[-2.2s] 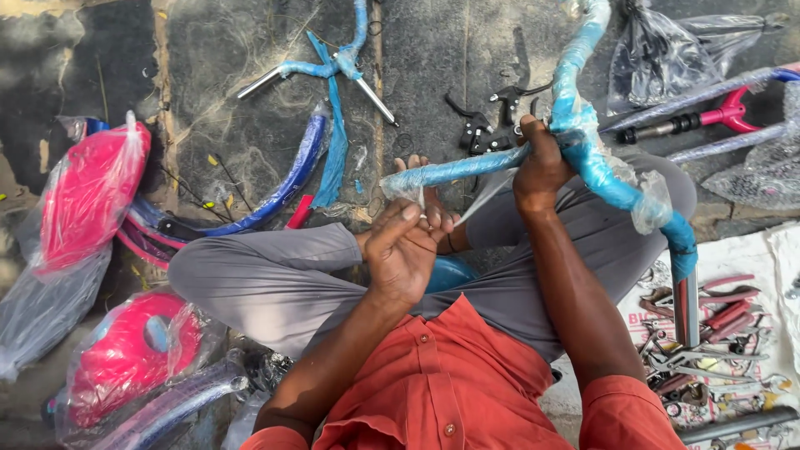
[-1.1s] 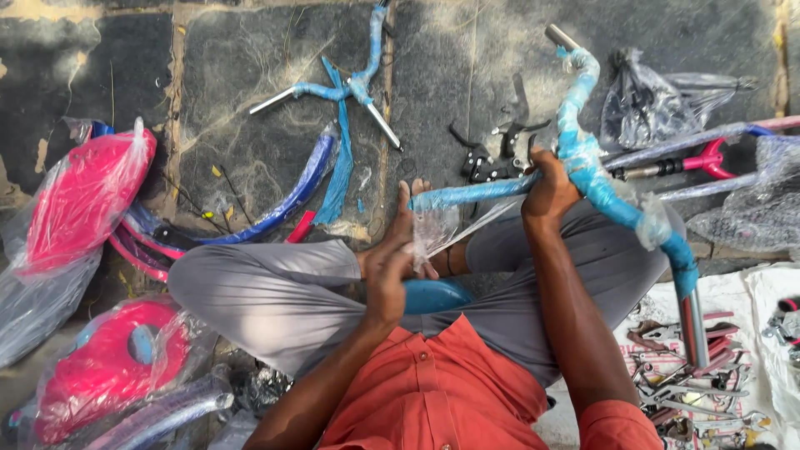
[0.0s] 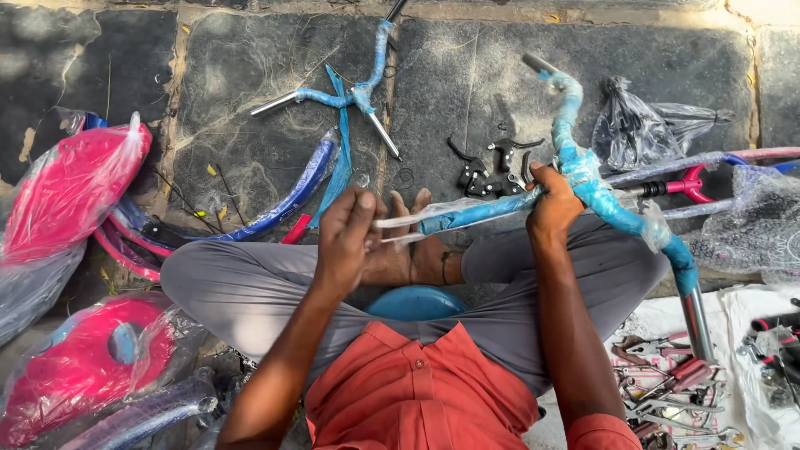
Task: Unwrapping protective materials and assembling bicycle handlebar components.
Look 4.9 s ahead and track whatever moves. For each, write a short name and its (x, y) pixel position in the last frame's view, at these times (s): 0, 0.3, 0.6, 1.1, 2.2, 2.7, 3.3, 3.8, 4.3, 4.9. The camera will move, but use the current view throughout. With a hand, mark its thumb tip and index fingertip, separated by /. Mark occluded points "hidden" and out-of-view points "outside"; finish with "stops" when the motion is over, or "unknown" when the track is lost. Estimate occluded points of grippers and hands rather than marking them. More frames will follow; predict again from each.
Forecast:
blue-wrapped chrome handlebar with stem: (580, 171) (586, 170) (596, 171) (582, 177) (576, 162) (578, 151) (382, 112) (331, 148) (245, 80) (318, 181)
clear plastic wrapping strip: (406, 222) (442, 236) (434, 207) (489, 243) (464, 221) (481, 180) (512, 107) (447, 166) (438, 291) (438, 261)
blue plastic wrapping strip: (475, 214) (481, 201) (480, 182) (471, 197) (466, 183) (469, 131) (454, 110) (400, 120) (288, 47) (409, 136)
left hand: (383, 212)/(390, 214) (411, 242)/(412, 246) (446, 252)/(431, 219) (479, 224)/(483, 224) (265, 170)/(252, 159) (141, 144)/(135, 138) (417, 113)/(413, 116) (365, 134)/(361, 140) (256, 41)/(261, 54) (338, 154)/(334, 162)
right hand: (542, 165)/(553, 161) (546, 160)/(549, 160) (558, 156)/(557, 155) (545, 166)/(545, 166) (531, 149)/(528, 149) (540, 140)/(544, 128) (488, 175)/(522, 121) (471, 183)/(473, 163) (453, 267)/(452, 260) (430, 202)/(435, 187)

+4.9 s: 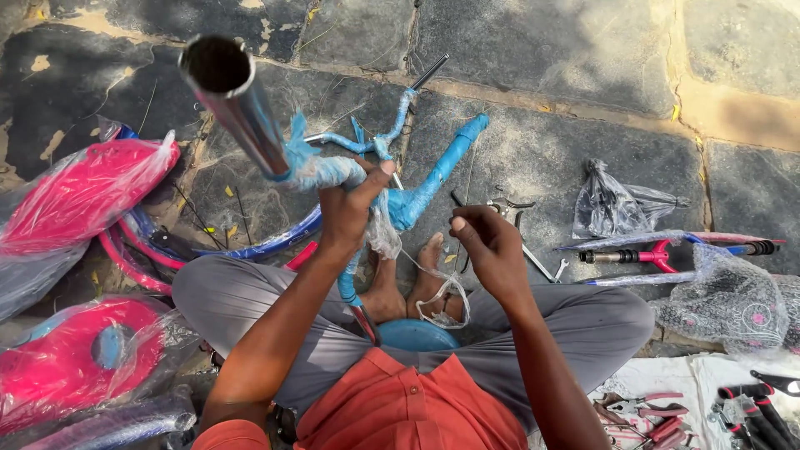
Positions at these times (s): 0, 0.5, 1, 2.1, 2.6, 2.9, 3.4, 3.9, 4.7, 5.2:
blue-wrapped chrome handlebar with stem: (362, 188) (478, 201) (505, 218) (496, 227) (505, 237) (548, 240) (547, 248) (545, 262) (556, 258) (507, 243)
blue plastic wrapping strip: (448, 162) (418, 134) (445, 156) (443, 148) (448, 146) (447, 175) (446, 182) (395, 180) (429, 204) (409, 162)
left hand: (387, 167)/(379, 175) (461, 225)/(468, 196) (398, 160)/(383, 127) (416, 127)/(408, 112) (406, 111)/(407, 100) (252, 62)/(255, 68) (411, 148)/(413, 151) (371, 147)/(366, 164) (401, 195)/(402, 194) (475, 266)/(473, 259)
right hand: (452, 224)/(452, 217) (469, 178)/(463, 161) (504, 216)/(507, 173) (494, 213)/(480, 190) (507, 226)/(507, 197) (551, 239)/(547, 200) (552, 247)/(555, 206) (539, 259)/(545, 219) (547, 253)/(558, 217) (504, 234)/(519, 206)

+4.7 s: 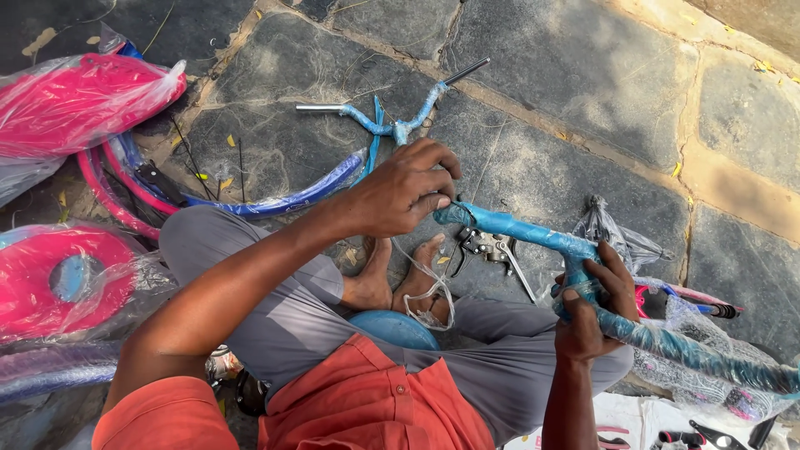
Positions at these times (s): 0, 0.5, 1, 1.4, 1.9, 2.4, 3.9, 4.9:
blue-wrapped chrome handlebar with stem: (580, 297) (532, 271) (540, 276) (530, 280) (549, 279) (551, 278) (395, 171) (389, 208)
blue plastic wrapping strip: (469, 215) (451, 166) (477, 186) (456, 232) (506, 230) (497, 237) (457, 239) (474, 257)
left hand: (443, 199)/(443, 197) (500, 288)/(497, 280) (423, 158)/(465, 139) (392, 212)/(382, 212) (481, 260)/(461, 194) (420, 245)/(431, 242) (417, 136)/(411, 145) (392, 165)/(380, 187)
right hand: (573, 291)/(591, 258) (532, 261)/(553, 237) (544, 273)/(553, 241) (533, 274)/(544, 243) (558, 272)/(568, 242) (547, 275)/(588, 235) (462, 194)/(456, 197) (470, 222)/(472, 207)

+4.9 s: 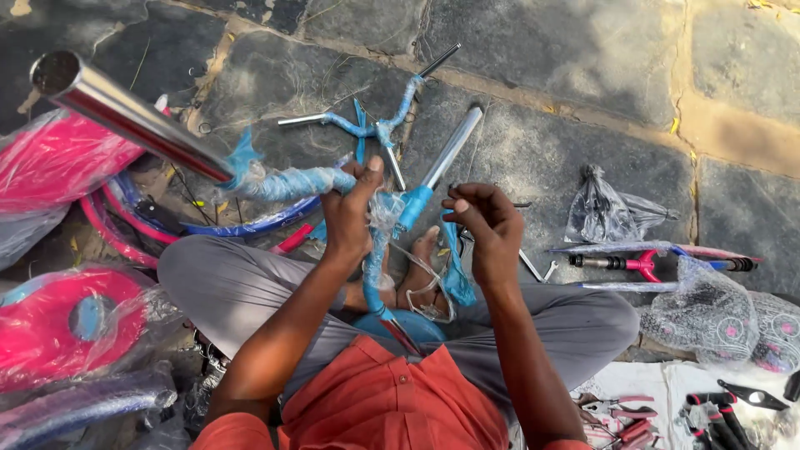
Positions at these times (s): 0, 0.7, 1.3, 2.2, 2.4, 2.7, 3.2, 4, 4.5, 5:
blue-wrapped chrome handlebar with stem: (379, 210) (398, 243) (416, 250) (389, 303) (390, 309) (389, 318) (384, 320) (389, 319) (376, 332) (381, 332)
left hand: (375, 169)/(367, 192) (398, 204)/(394, 227) (426, 215)/(415, 232) (367, 277)/(389, 279) (383, 322)/(371, 314) (395, 302)/(409, 267) (394, 302)/(395, 282) (392, 311)/(393, 294) (373, 315)/(376, 312) (383, 314)/(380, 310)
right hand: (463, 211)/(464, 196) (444, 259)/(454, 225) (463, 299)/(462, 292) (394, 316)/(385, 287) (394, 327)/(390, 291) (386, 338)/(383, 303) (382, 343)/(380, 308) (389, 324)/(396, 302) (389, 321)/(392, 317) (394, 318)/(393, 316)

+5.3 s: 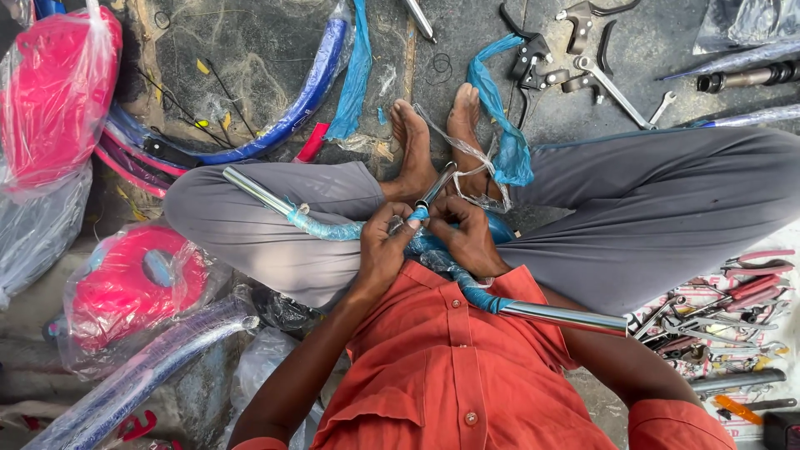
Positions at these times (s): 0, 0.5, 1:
right hand: (430, 224)/(431, 222) (421, 226)/(433, 228) (413, 247)/(421, 242)

